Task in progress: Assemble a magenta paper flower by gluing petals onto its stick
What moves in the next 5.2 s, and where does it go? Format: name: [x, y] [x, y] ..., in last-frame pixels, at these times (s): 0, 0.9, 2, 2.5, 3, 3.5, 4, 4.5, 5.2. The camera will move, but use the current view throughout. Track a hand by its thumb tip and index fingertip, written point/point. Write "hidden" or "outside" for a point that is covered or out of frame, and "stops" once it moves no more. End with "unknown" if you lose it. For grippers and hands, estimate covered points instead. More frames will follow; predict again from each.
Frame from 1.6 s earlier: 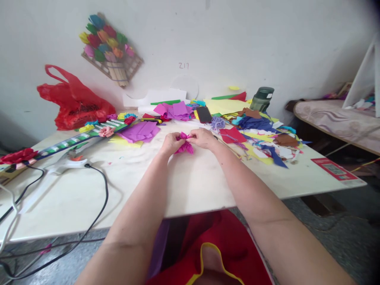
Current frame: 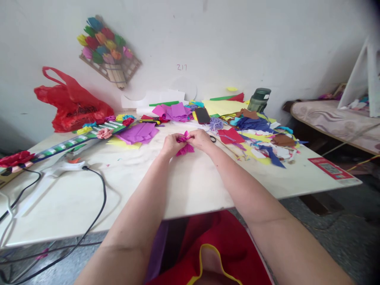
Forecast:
right hand: [187, 140]/[186, 140] [187, 136]/[185, 138] [186, 136]/[186, 136] [186, 136]/[183, 136] [186, 138]/[184, 138] [197, 130]/[193, 127] [189, 137]/[188, 136] [189, 137]/[186, 136] [191, 134]/[190, 134]

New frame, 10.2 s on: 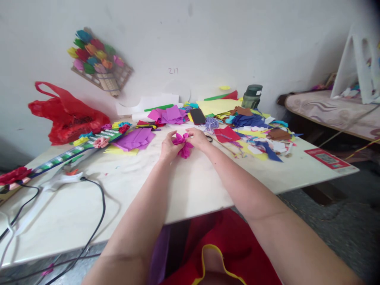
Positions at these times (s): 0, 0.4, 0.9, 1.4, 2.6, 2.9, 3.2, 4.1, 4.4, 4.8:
left hand: [185, 143]/[177, 133] [180, 133]/[178, 141] [182, 136]/[179, 143] [179, 139]/[176, 146] [179, 144]/[176, 146] [179, 141]/[175, 145] [179, 142]/[176, 145] [178, 137]/[176, 143] [176, 137]/[176, 141] [182, 137]/[176, 139]
right hand: [186, 139]/[186, 141] [187, 138]/[182, 139] [184, 141]/[180, 143] [183, 142]/[180, 147] [180, 144]/[179, 149] [179, 143]/[179, 147] [180, 143]/[179, 145] [180, 142]/[180, 145] [182, 141]/[180, 144] [185, 138]/[182, 139]

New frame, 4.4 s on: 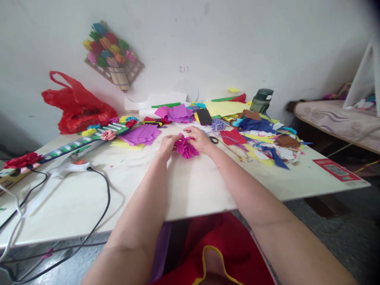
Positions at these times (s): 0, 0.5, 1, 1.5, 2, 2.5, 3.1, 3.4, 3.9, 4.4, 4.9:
left hand: [182, 136]/[182, 140] [189, 136]/[182, 137] [191, 144]/[185, 139] [189, 142]/[185, 139] [185, 141]/[181, 138] [187, 141]/[182, 139] [187, 142]/[182, 138] [187, 144]/[184, 138] stops
right hand: [187, 140]/[185, 143] [190, 137]/[187, 138] [191, 137]/[192, 140] [190, 138]/[190, 140] [189, 137]/[190, 139] [190, 138]/[190, 140] [192, 135]/[189, 141] [193, 138]/[194, 141] [194, 143]/[192, 140] [194, 143]/[193, 141] [193, 144]/[195, 144]

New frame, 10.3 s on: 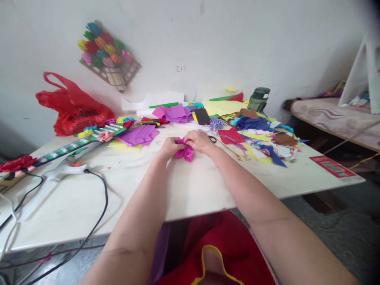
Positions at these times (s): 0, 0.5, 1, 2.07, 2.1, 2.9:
left hand: [186, 147]/[185, 146] [185, 145]/[183, 145] [186, 146]/[183, 146] [184, 142]/[181, 140] [184, 141]/[181, 140] [179, 136]/[178, 138]
right hand: [187, 142]/[184, 144] [186, 141]/[184, 140] [187, 141]/[186, 143] [189, 135]/[188, 132] [189, 134]/[189, 132] [191, 136]/[191, 137]

